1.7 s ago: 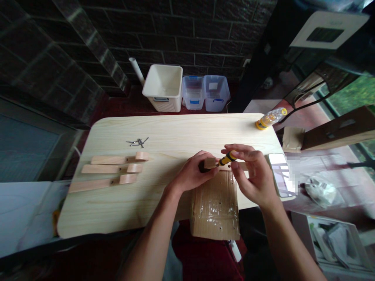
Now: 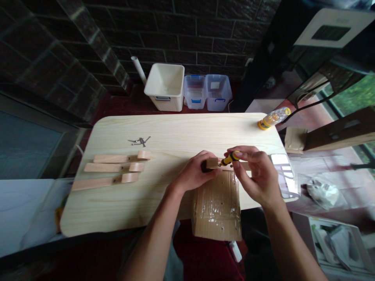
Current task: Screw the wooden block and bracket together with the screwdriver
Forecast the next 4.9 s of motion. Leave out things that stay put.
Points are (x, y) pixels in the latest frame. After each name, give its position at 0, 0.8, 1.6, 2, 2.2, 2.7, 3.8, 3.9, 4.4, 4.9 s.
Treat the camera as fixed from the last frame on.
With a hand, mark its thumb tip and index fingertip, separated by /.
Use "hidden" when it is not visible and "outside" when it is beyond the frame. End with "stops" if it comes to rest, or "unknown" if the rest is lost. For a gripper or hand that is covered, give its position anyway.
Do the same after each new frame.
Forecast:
right hand: (234, 167)/(236, 159) (233, 168)/(235, 160) (235, 168)/(237, 158) (233, 168)/(236, 160) (236, 167)/(237, 158) (235, 168)/(236, 162) (233, 169)/(236, 161) (231, 170)/(234, 162) (234, 169)/(235, 160) (234, 167)/(228, 153)

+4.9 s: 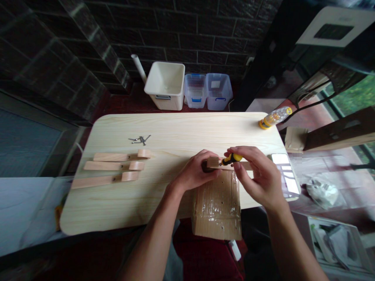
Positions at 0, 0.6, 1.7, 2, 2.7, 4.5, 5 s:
yellow and black screwdriver: (231, 158) (232, 159) (231, 159) (231, 158) (288, 143) (266, 150) (256, 148)
wooden block and bracket assembly: (226, 165) (226, 166) (226, 165) (226, 165) (232, 165) stops
left hand: (221, 171)/(220, 163) (222, 170)/(219, 163) (221, 169)/(218, 164) (220, 170)/(219, 162) (224, 175)/(219, 156) (154, 137)/(150, 132) (159, 141)/(160, 137)
right hand: (235, 166)/(229, 152) (236, 166)/(230, 155) (233, 167)/(229, 156) (232, 167)/(228, 153) (310, 147)/(325, 133) (282, 155)/(278, 153) (273, 154)/(269, 153)

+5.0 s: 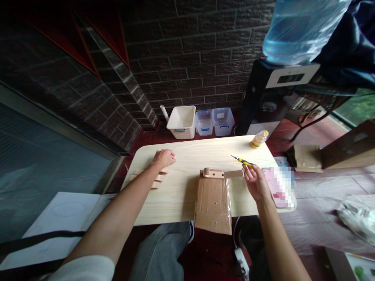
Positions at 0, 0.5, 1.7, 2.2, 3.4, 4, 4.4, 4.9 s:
small dark screw: hidden (199, 151) (227, 157) (237, 153) (243, 160) stops
left hand: (174, 161)/(175, 158) (200, 155)/(199, 153) (227, 158)/(225, 156) (219, 161)/(219, 155) (213, 176)/(212, 171) stops
right hand: (253, 165)/(253, 165) (247, 167)/(247, 165) (229, 162)/(228, 158) (240, 156)/(241, 154) (243, 161)/(241, 163) stops

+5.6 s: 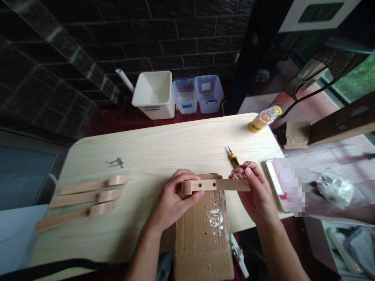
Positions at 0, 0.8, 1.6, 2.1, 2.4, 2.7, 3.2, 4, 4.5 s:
yellow and black screwdriver: (234, 158) (234, 158) (234, 158) (234, 158) (234, 158) (234, 158) (234, 158) (252, 159) (253, 156)
small dark screw: (249, 165) (256, 163) (219, 188) (183, 203) (177, 200) (152, 181) (149, 177) (207, 169) (214, 178)
left hand: (201, 190)/(199, 182) (202, 191)/(200, 182) (184, 200)/(182, 180) (180, 208)/(175, 205) (173, 206)/(171, 204) (149, 189)/(149, 171) (153, 184)/(149, 171) (207, 177)/(206, 169) (212, 183)/(218, 179)
right hand: (245, 169)/(245, 168) (256, 167)/(257, 165) (228, 193)/(230, 190) (194, 209)/(190, 210) (192, 211)/(183, 212) (266, 173)/(261, 171) (238, 172)/(243, 165) (272, 157)/(258, 159) (266, 156)/(260, 162)

